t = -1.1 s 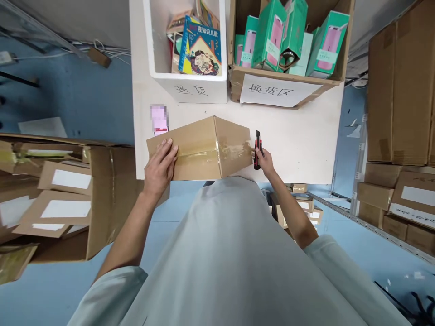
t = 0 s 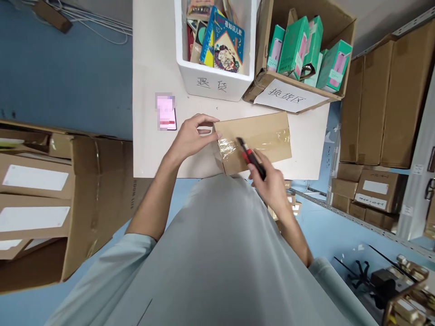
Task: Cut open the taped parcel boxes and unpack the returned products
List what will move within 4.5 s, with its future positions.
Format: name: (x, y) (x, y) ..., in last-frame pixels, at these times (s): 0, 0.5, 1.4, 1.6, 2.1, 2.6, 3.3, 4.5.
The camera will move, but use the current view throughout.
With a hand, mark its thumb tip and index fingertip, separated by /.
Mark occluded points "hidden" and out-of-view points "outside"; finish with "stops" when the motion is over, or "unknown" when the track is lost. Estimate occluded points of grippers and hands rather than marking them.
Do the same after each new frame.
red and black utility knife: (251, 158) (228, 161) (227, 174) (293, 155) (292, 155) (295, 155) (289, 158) (283, 172)
left hand: (221, 135)/(219, 123) (221, 133)/(219, 124) (220, 134)/(218, 124) (220, 132)/(217, 122) (227, 133)/(213, 117) (278, 152)/(282, 140) (278, 155)/(282, 143) (278, 156)/(287, 144)
right hand: (253, 164)/(253, 150) (229, 169)/(230, 152) (235, 191)/(235, 170) (287, 162)/(287, 156) (293, 157)/(285, 158) (299, 155)/(287, 154) (290, 163)/(285, 150) (285, 185)/(286, 171)

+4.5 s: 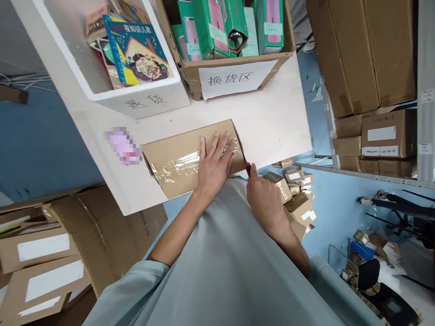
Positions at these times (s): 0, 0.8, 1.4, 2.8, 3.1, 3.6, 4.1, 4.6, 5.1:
long brown cardboard parcel box: (194, 158) (165, 166) (210, 152) (200, 155) (204, 154) (212, 155) (229, 153) (234, 144) (235, 149)
red and black utility knife: (248, 168) (225, 146) (259, 136) (185, 166) (187, 164) (222, 152) (251, 149) (255, 144) (282, 145)
left hand: (234, 156)/(239, 139) (162, 182)/(159, 162) (173, 174)/(168, 162) (180, 175)/(174, 162) (179, 174)/(174, 162) (183, 172)/(177, 162) (197, 165)/(190, 157) (237, 157)/(227, 140) (235, 160)/(225, 143)
right hand: (253, 183)/(252, 166) (216, 146)/(218, 141) (258, 136)/(257, 139) (201, 165)/(185, 160) (201, 162)/(190, 158) (242, 151)/(222, 147) (276, 149)/(251, 146) (274, 147)/(253, 139) (303, 146)/(283, 143)

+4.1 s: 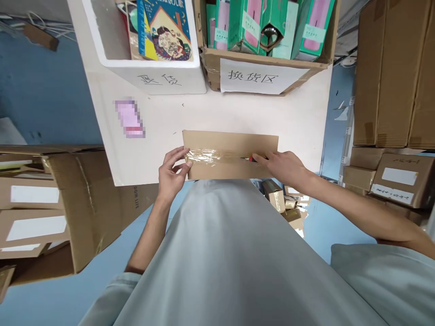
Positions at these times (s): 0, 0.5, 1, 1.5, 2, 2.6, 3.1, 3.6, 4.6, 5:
long brown cardboard parcel box: (230, 156) (237, 148) (237, 153) (221, 153) (202, 147) (208, 148) (193, 152) (191, 152) (203, 149) (209, 145)
red and black utility knife: (254, 158) (263, 152) (290, 162) (285, 155) (262, 151) (257, 151) (144, 186) (143, 178) (270, 152) (270, 154)
left hand: (193, 161)/(189, 150) (236, 163)/(231, 143) (233, 164)/(228, 145) (212, 163)/(208, 141) (171, 166)/(164, 144) (157, 147)/(163, 137) (158, 145)/(163, 134) (159, 147)/(164, 132) (154, 143)/(155, 122) (208, 143)/(208, 121)
right hand: (279, 166)/(254, 154) (278, 162)/(259, 148) (309, 170)/(289, 159) (282, 155)/(275, 152) (260, 147)/(257, 144) (254, 153)/(258, 142) (167, 192)/(171, 166) (166, 192)/(173, 162) (266, 156)/(269, 148) (263, 158)/(260, 151)

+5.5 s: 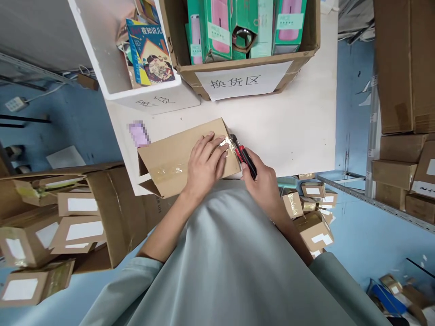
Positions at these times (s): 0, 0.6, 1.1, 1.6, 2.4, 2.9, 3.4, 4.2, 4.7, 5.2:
long brown cardboard parcel box: (188, 158) (187, 160) (188, 158) (196, 157) (176, 164) (208, 155) (204, 154) stops
red and black utility knife: (244, 157) (233, 153) (240, 174) (280, 143) (271, 150) stops
left hand: (224, 154)/(229, 145) (225, 157)/(230, 147) (225, 156)/(231, 146) (158, 174)/(123, 165) (111, 181)/(111, 175) (155, 159)/(158, 155) (156, 160)/(160, 155) unknown
right hand: (244, 164)/(240, 148) (238, 169)/(236, 150) (249, 194)/(247, 171) (275, 149)/(285, 138) (227, 147)/(228, 147) (247, 153)/(257, 146) (240, 158)/(252, 146) (241, 137)/(249, 137) (233, 106)/(243, 116) (232, 125)/(239, 116)

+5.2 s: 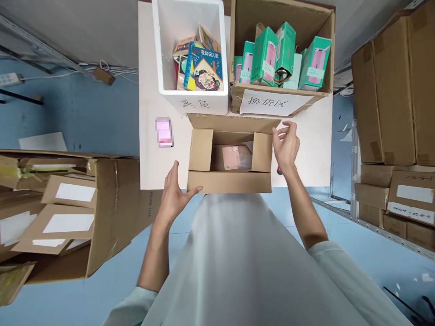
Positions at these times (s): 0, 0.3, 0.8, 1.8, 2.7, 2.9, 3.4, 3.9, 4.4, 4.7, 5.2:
small pink book: (232, 158) (232, 158) (232, 158) (232, 158) (232, 157) (232, 157) (241, 148) (254, 149) (217, 167) (205, 166) (211, 151)
left hand: (203, 185)/(180, 160) (236, 182)/(236, 167) (206, 180)/(196, 156) (214, 182)/(202, 151) unknown
right hand: (271, 130)/(273, 125) (243, 174)/(241, 174) (264, 185)/(272, 156) (259, 178)/(260, 137) (258, 179)/(258, 138) (258, 178)/(258, 138) (255, 161)/(253, 145) (262, 161)/(255, 159) (222, 177)/(214, 177) (213, 183)/(221, 178) (215, 180)/(223, 164)

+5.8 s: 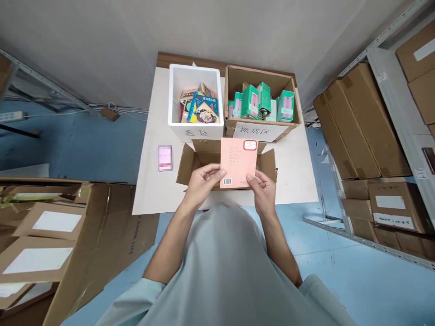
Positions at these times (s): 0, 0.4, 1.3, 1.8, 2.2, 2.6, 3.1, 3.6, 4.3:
small pink book: (239, 163) (240, 162) (237, 167) (232, 161) (234, 165) (234, 167) (234, 178) (233, 172) (232, 175)
left hand: (228, 169)/(228, 165) (234, 168)/(231, 166) (227, 175)/(226, 169) (234, 176)/(229, 170) (229, 173)/(222, 160) (228, 174)/(222, 168) (221, 173)/(218, 172) (221, 173)/(218, 169) (223, 173)/(223, 177)
right hand: (247, 173)/(244, 169) (252, 170)/(251, 163) (250, 173)/(243, 169) (237, 173)/(237, 163) (241, 170)/(237, 164) (244, 172)/(241, 164) (246, 174)/(243, 176) (244, 175)/(242, 170) (240, 176)/(242, 155)

